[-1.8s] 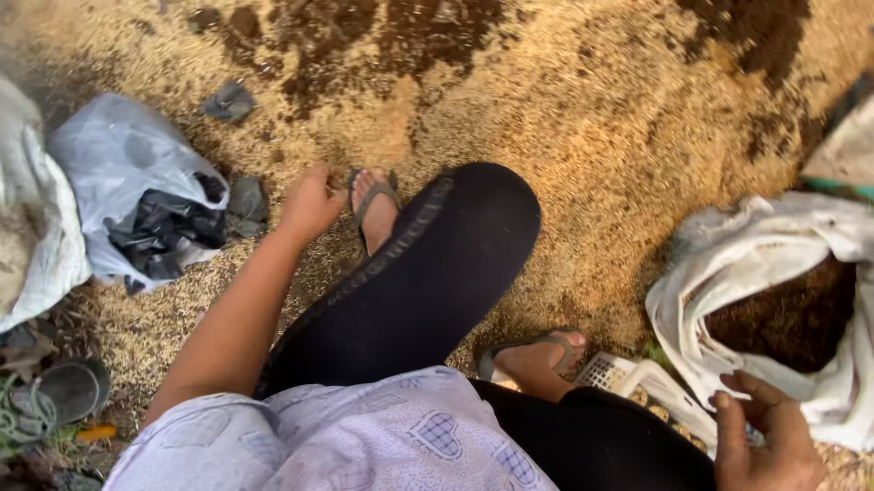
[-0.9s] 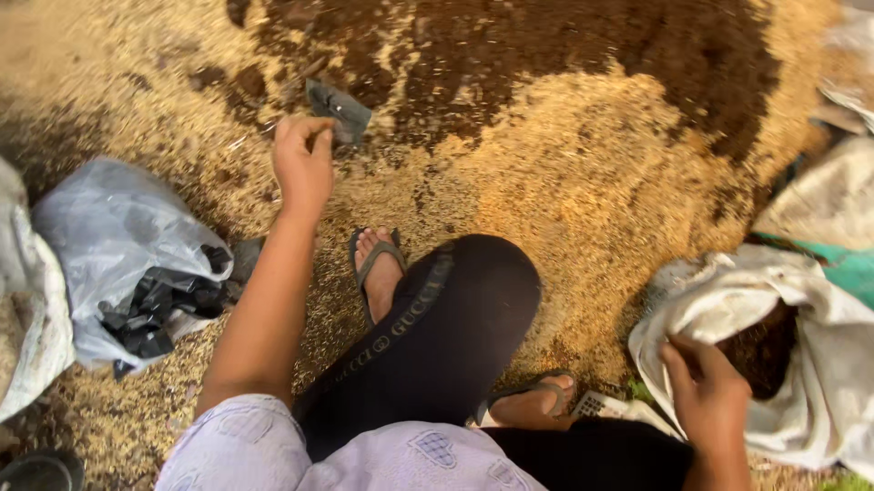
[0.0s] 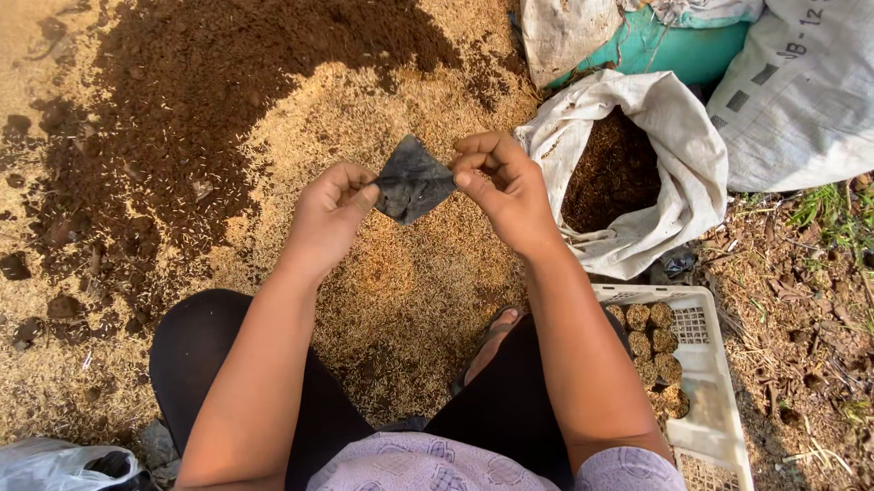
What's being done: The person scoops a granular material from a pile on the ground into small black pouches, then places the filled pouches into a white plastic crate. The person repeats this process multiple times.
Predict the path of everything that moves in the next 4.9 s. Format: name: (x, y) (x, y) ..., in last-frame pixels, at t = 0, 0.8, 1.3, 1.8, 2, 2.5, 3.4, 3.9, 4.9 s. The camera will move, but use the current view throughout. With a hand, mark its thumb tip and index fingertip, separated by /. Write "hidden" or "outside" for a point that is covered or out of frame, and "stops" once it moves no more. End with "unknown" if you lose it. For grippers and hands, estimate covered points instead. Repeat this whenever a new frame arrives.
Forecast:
small dark grey-black pouch: (411, 180) (431, 182) (416, 181) (423, 178) (416, 177) (425, 179) (410, 195) (413, 190) (389, 259)
left hand: (377, 190)/(377, 187) (401, 206)/(398, 196) (379, 188)/(374, 184) (392, 189)/(387, 178) (385, 185)/(386, 174) (382, 177)/(394, 176) (380, 196)/(396, 169) (389, 203)/(384, 178) (378, 269)/(377, 264)
right hand: (459, 181)/(461, 153) (435, 218)/(449, 203) (418, 205)/(421, 195) (416, 200)/(436, 211) (407, 214)/(421, 216) (402, 219)/(403, 195) (422, 199)/(410, 200) (426, 199)/(431, 220) (432, 231)/(437, 220)

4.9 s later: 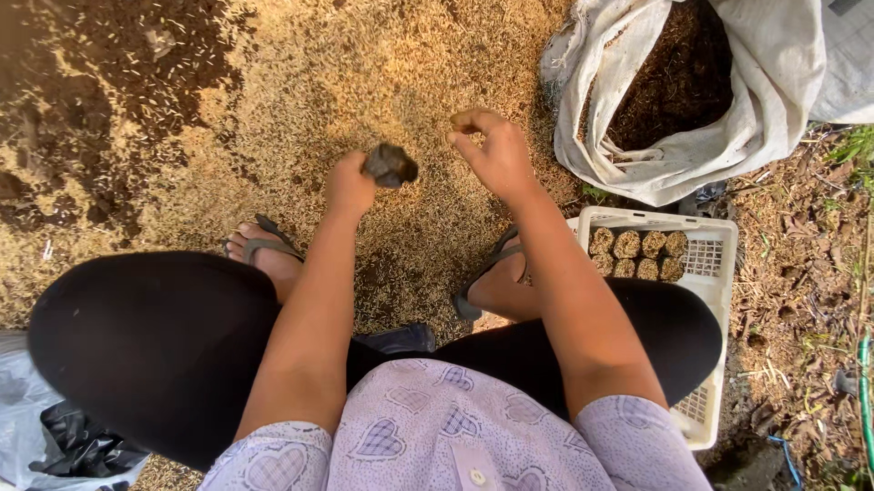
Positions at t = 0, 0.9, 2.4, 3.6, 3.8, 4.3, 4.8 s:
small dark grey-black pouch: (389, 165) (389, 183) (375, 193) (385, 180) stops
left hand: (373, 173)/(372, 167) (381, 172)/(377, 169) (379, 191)/(372, 190) (383, 192)/(365, 169) (383, 190)/(368, 166) (380, 183)/(377, 178) (388, 180)/(372, 171)
right hand: (453, 142)/(458, 126) (446, 180)/(463, 153) (376, 178)/(372, 168) (444, 181)/(471, 169) (434, 172)/(441, 164) (402, 202)/(395, 187) (481, 170)/(504, 174)

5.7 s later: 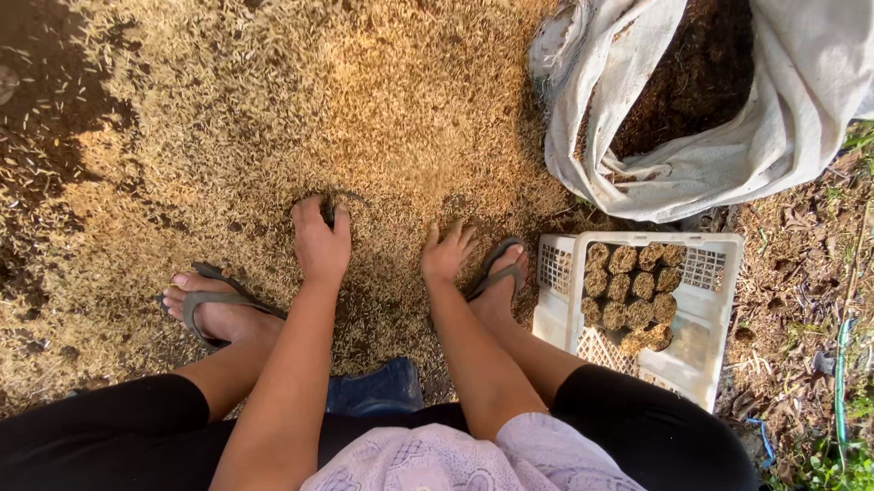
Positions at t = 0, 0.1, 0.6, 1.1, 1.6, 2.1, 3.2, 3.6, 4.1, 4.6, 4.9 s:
small dark grey-black pouch: (339, 210) (338, 210) (336, 208) (336, 208) (339, 205) (343, 195) (350, 194) (339, 204) (350, 199) (350, 199) (336, 203)
left hand: (340, 205)/(319, 198) (339, 206)/(317, 200) (340, 208)/(322, 202) (334, 216)/(320, 199) (334, 208)/(328, 195) (337, 200)/(335, 196) (345, 198)/(345, 196) (331, 201)/(320, 186) (349, 191)/(347, 188) (345, 190)/(344, 187) (332, 199)/(325, 184)
right hand: (435, 218)/(466, 213) (427, 206)/(445, 204) (404, 178)/(433, 153) (357, 219)/(355, 199) (357, 225)/(357, 208) (350, 212)/(354, 207) (354, 217)/(359, 210) (355, 215)/(375, 200) (359, 218)/(361, 202) (381, 198)/(384, 190) (422, 194)/(443, 180)

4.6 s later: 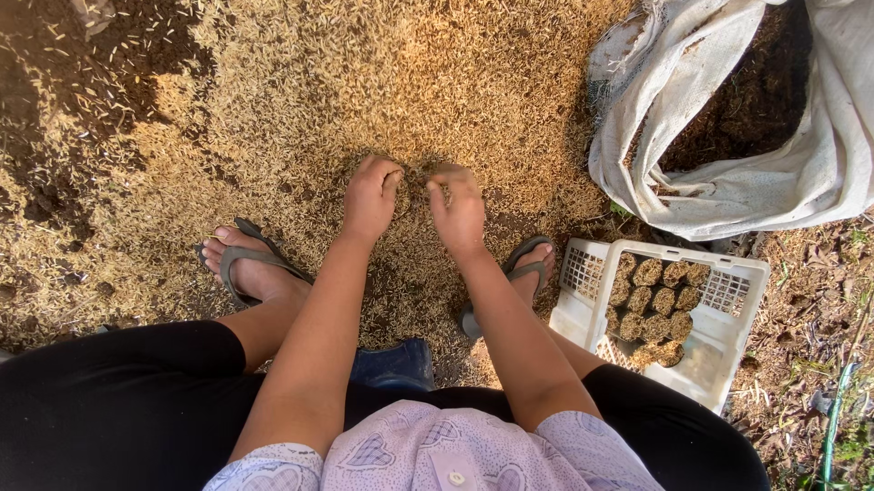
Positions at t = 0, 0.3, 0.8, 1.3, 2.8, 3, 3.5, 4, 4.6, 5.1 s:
small dark grey-black pouch: (402, 183) (389, 185) (387, 186) (390, 179) (433, 171) (614, 186) (644, 379) (566, 365) (538, 331) (544, 317)
left hand: (398, 173)/(398, 170) (386, 181)/(380, 165) (381, 178)/(381, 169) (378, 186)/(376, 168) (424, 167)/(415, 143) (534, 177)/(535, 140) (626, 320)/(629, 313) (564, 336)/(557, 339) (604, 318)/(600, 314) (613, 325)/(614, 321)
right hand: (430, 186)/(433, 180) (465, 189)/(488, 178) (443, 191)/(445, 185) (398, 201)/(397, 188) (442, 168)/(445, 165) (636, 194)/(640, 203) (658, 391)/(653, 383) (578, 365)/(575, 360) (543, 331)/(551, 332) (555, 315)/(557, 322)

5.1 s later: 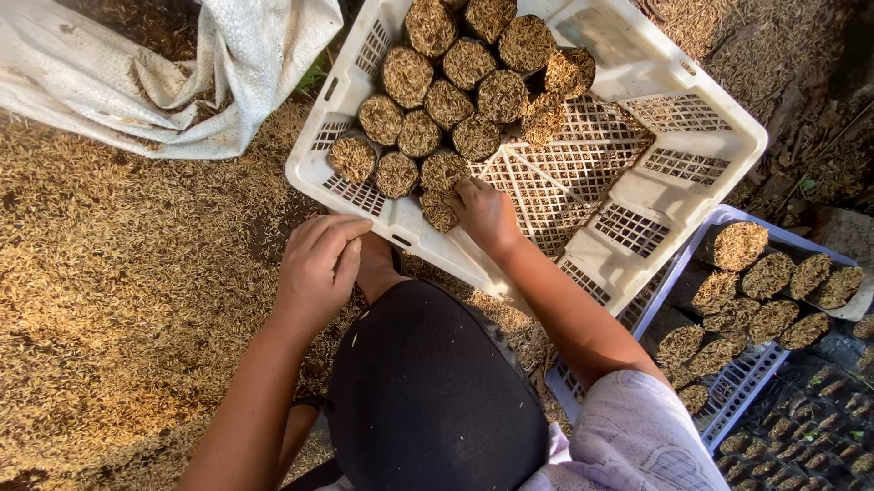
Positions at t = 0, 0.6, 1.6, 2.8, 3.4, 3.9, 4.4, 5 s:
crumpled grey pouch: hidden hidden outside (271, 480) outside outside outside hidden
left hand: (358, 239)/(366, 227) (334, 257)/(339, 241) outside outside outside outside outside outside
right hand: (446, 199)/(464, 194) (462, 207)/(469, 194) outside/(23, 459) (167, 422)/(129, 382) outside outside outside (137, 324)/(91, 296)

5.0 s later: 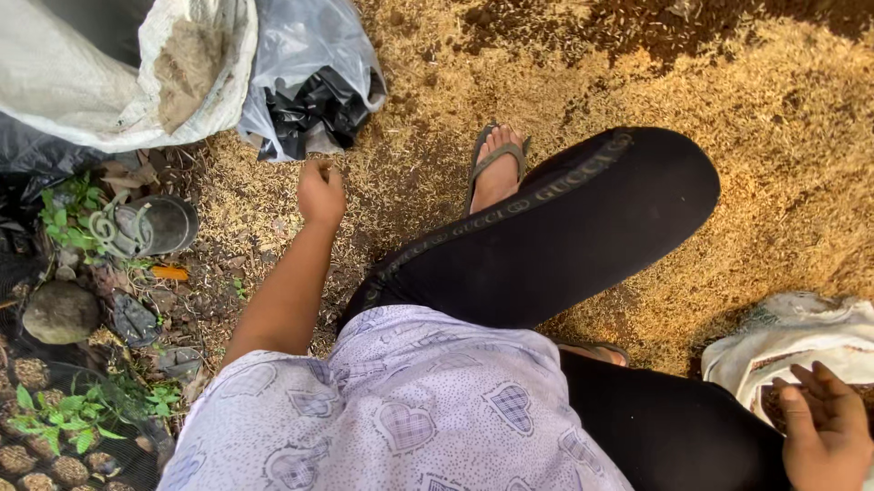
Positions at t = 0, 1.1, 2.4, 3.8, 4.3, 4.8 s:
translucent plastic bag of black pouches: (311, 75) (358, 41) (486, 82) (516, 45) stops
small glossy black pouch: hidden hidden hidden (530, 153) outside outside
left hand: (335, 171)/(326, 167) (401, 68)/(395, 80) (415, 58)/(418, 66) (528, 162)/(519, 155) outside outside
right hand: (791, 395)/(816, 382) (764, 394)/(793, 384) (751, 400)/(784, 390) (799, 402)/(842, 389) outside outside

